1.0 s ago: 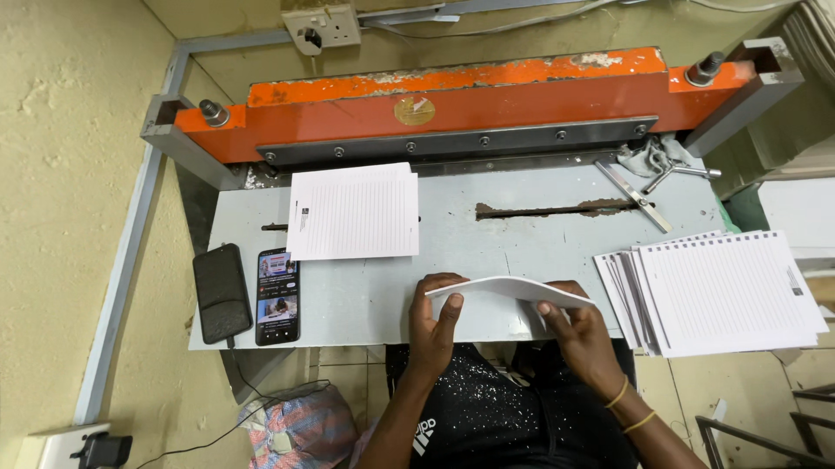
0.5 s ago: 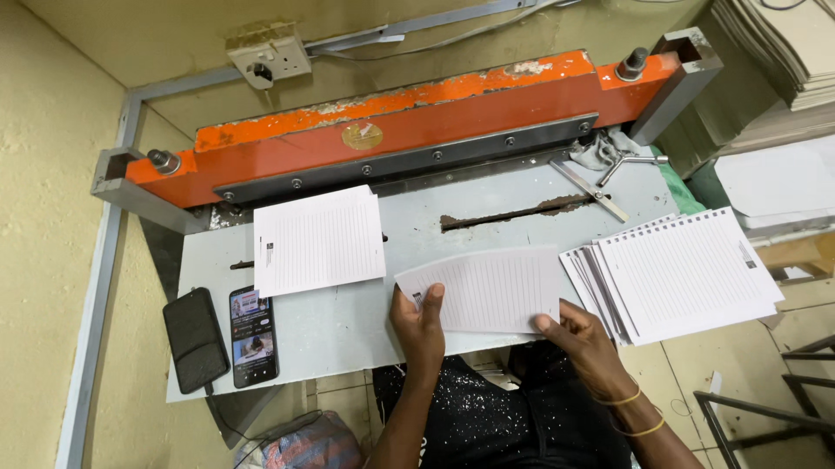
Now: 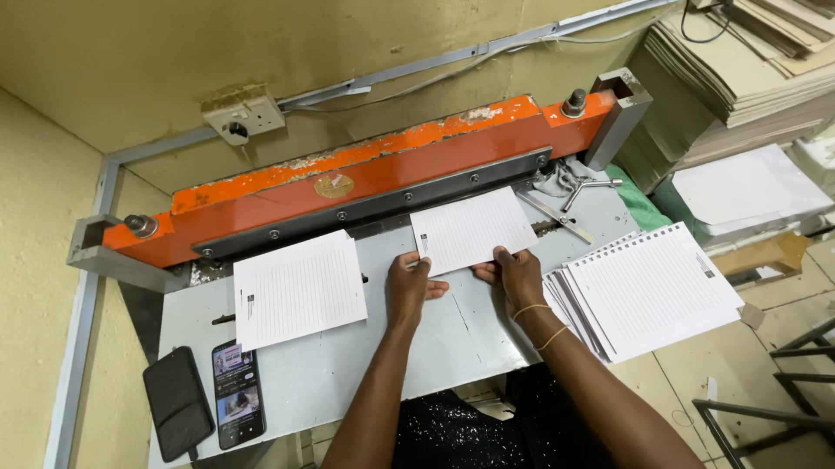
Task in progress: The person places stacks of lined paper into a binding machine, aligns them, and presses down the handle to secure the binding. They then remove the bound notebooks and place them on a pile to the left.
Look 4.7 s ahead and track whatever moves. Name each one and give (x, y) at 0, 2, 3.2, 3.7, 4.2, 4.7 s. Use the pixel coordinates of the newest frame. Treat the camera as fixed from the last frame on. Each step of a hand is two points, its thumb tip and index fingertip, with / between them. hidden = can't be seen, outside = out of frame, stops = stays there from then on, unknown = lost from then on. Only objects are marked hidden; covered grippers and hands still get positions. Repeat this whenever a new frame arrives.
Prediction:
bundle of lined paper: (472, 229) (694, 261) (650, 285) stops
bundle of lined paper: (299, 289) (299, 289) (308, 302) (418, 345) (455, 335) (455, 334)
left hand: (425, 261)/(420, 257) (336, 329)/(330, 325) (310, 334)/(313, 333) (348, 353)/(365, 338) (398, 344)/(399, 337) (410, 349)/(407, 342)
right hand: (497, 250)/(496, 252) (709, 334)/(694, 307) (372, 284)/(364, 303) (461, 330)/(462, 321) (493, 332)/(491, 328) (494, 340)/(489, 337)

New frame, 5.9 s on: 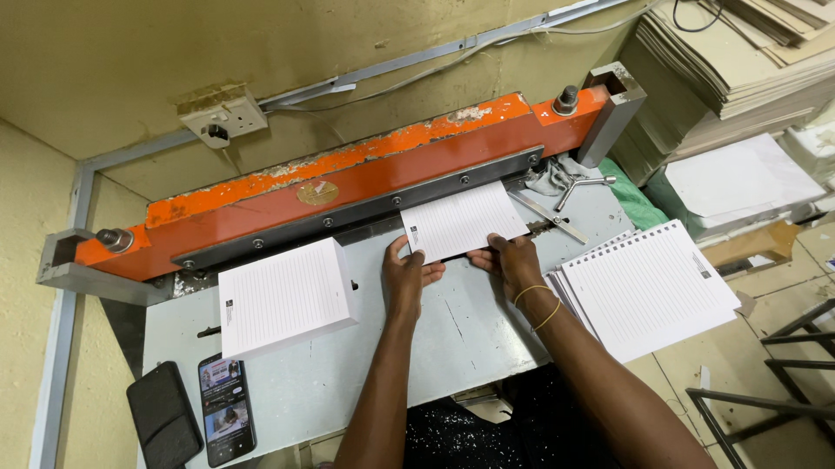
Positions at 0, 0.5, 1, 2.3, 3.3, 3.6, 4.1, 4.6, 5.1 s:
bundle of lined paper: (462, 221) (463, 221) (447, 299) (470, 329) (465, 225) (463, 220) (466, 220) (466, 219) (706, 214)
left hand: (419, 252)/(405, 238) (419, 247)/(405, 233) (400, 319)/(392, 300) (423, 343)/(421, 340) (420, 264)/(413, 256) (419, 253)/(409, 241) (419, 252)/(407, 235) (420, 252)/(420, 238) (330, 331)/(326, 317)
right hand: (492, 237)/(492, 240) (504, 228)/(506, 226) (511, 301)/(509, 281) (503, 335)/(504, 332) (494, 251)/(490, 252) (492, 239)/(492, 241) (500, 231)/(495, 239) (499, 230)/(496, 239) (707, 279)/(690, 300)

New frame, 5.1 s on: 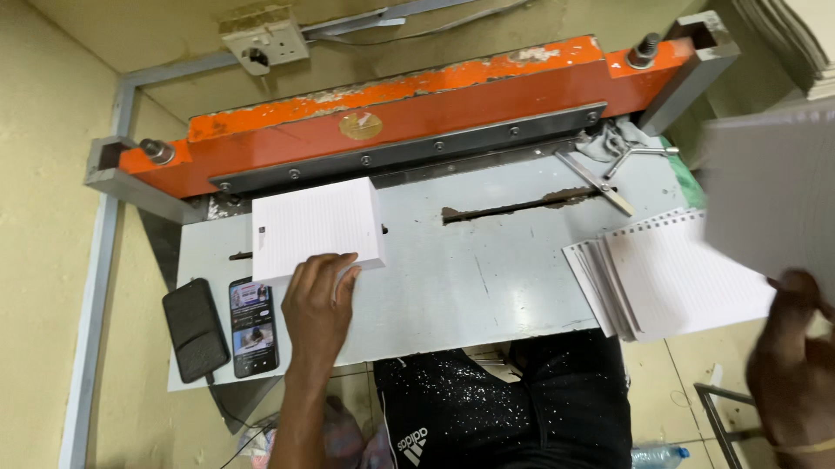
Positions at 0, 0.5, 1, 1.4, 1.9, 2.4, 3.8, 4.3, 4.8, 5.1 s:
bundle of lined paper: (776, 195) (688, 260) (689, 265) (689, 265) (689, 265) (689, 265) (689, 265) (689, 265) (689, 265) hidden
bundle of lined paper: hidden hidden (314, 224) (428, 284) (493, 277) (494, 263) (504, 176) (505, 174) (753, 221) (690, 255)
left hand: (358, 269)/(356, 256) (331, 263)/(333, 258) (320, 266)/(318, 258) (345, 285)/(365, 272) (430, 278)/(436, 275) (441, 255)/(437, 252) (453, 199)/(445, 187) (452, 199)/(445, 188) (349, 260)/(347, 255) (343, 256)/(341, 255)
right hand: (772, 260)/(745, 281) (632, 319)/(632, 278) (347, 196)/(352, 212) (468, 273)/(462, 257) (532, 291)/(532, 285) (544, 305)/(537, 294) (536, 193)/(530, 200) (537, 190)/(534, 197) (715, 294)/(701, 272) (663, 317)/(659, 284)

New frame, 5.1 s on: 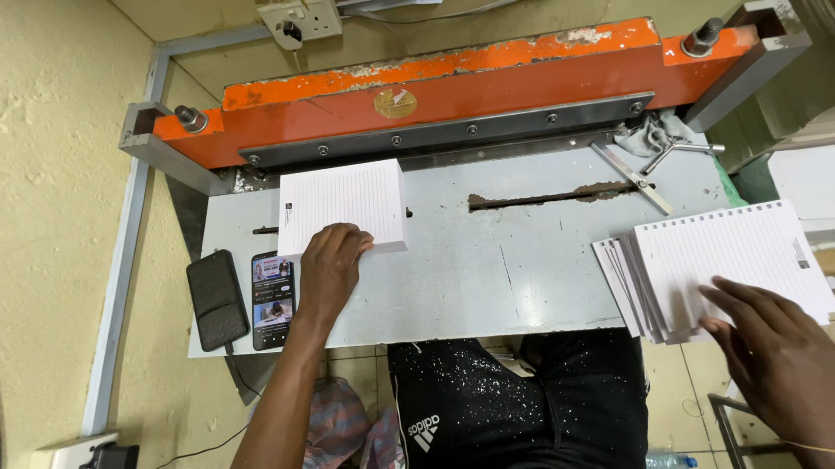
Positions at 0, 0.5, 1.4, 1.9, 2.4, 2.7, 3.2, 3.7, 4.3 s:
bundle of lined paper: hidden (333, 203) (519, 281) (525, 265) (538, 181) (538, 170) (538, 170) (539, 169) (834, 229)
left hand: (368, 242)/(366, 241) (359, 241)/(353, 237) (455, 282)/(463, 278) (471, 257)/(465, 256) (484, 204)/(474, 199) (484, 193)/(473, 182) (488, 191)/(475, 176) (488, 192)/(475, 176) (372, 249)/(373, 241)
right hand: (700, 326)/(697, 292) (371, 193)/(384, 199) (555, 294)/(556, 283) (569, 302)/(565, 294) (568, 205)/(562, 210) (566, 193)/(561, 197) (566, 191)/(562, 196) (568, 189)/(561, 195) (809, 296)/(786, 303)

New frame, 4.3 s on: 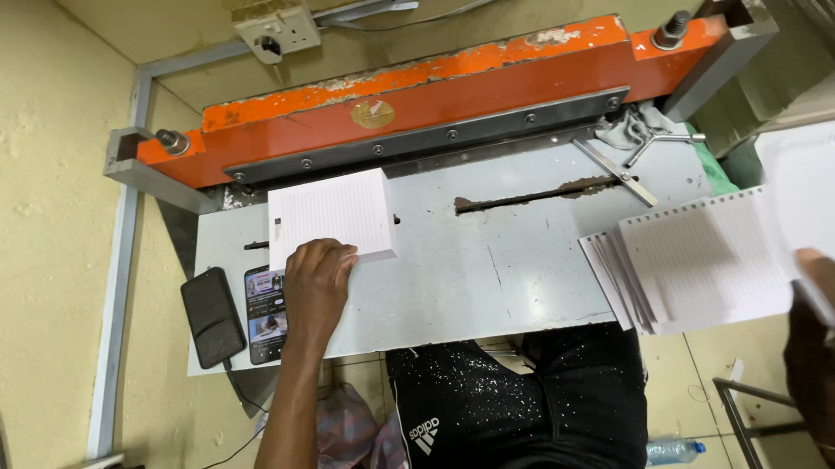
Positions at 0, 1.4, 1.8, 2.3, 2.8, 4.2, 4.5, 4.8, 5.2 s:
bundle of lined paper: (802, 208) (710, 250) (710, 250) (710, 250) (710, 250) (710, 250) (710, 250) hidden hidden
bundle of lined paper: hidden (483, 279) (495, 289) (502, 229) (513, 167) (547, 183) (777, 208) (709, 244) (712, 245)
left hand: (354, 257)/(354, 249) (403, 285)/(414, 266) (436, 304)/(436, 292) (457, 227)/(441, 221) (460, 199)/(449, 188) (439, 216)/(434, 198) (342, 258)/(340, 251) (339, 252)/(336, 248) (324, 247)/(325, 242)
right hand: (782, 277)/(760, 285) (518, 286)/(519, 272) (528, 296)/(530, 288) (541, 270)/(530, 284) (546, 188)/(540, 195) (600, 189)/(596, 204) (740, 281)/(712, 279) (679, 305)/(679, 273) (390, 193)/(388, 215)

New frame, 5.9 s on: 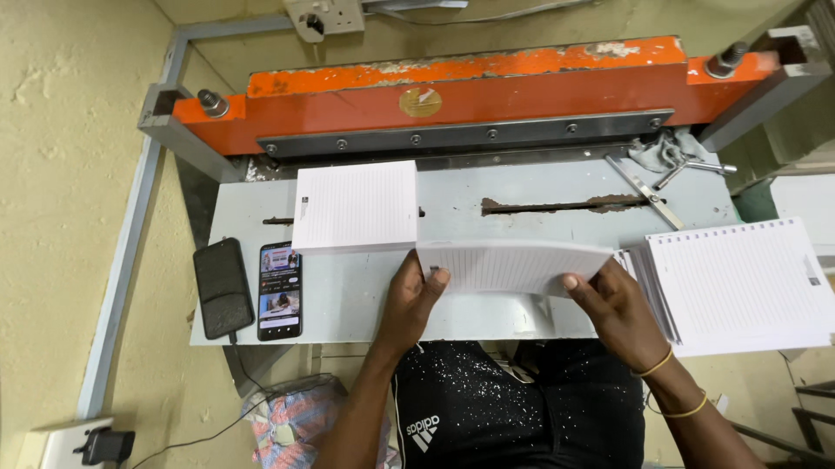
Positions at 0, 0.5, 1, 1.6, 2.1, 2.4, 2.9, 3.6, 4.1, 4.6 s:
bundle of lined paper: (513, 267) (530, 291) (543, 242) (556, 171) (559, 170) (559, 170) (561, 176) (740, 279) stops
bundle of lined paper: hidden hidden hidden hidden hidden hidden hidden hidden (351, 196) (473, 265)
left hand: (441, 268)/(451, 253) (477, 283)/(475, 280) (499, 236)/(483, 231) (492, 199)/(482, 188) (497, 192)/(484, 176) (496, 194)/(486, 175) (492, 197)/(483, 181) (369, 238)/(368, 232) (361, 237)/(362, 230) (404, 256)/(418, 249)
right hand: (556, 271)/(550, 258) (561, 298)/(560, 291) (572, 294)/(557, 304) (572, 198)/(565, 203) (576, 196)/(569, 199) (575, 195)/(568, 200) (587, 198)/(583, 206) (726, 339)/(726, 306) (396, 183)/(399, 195) (526, 280)/(523, 265)

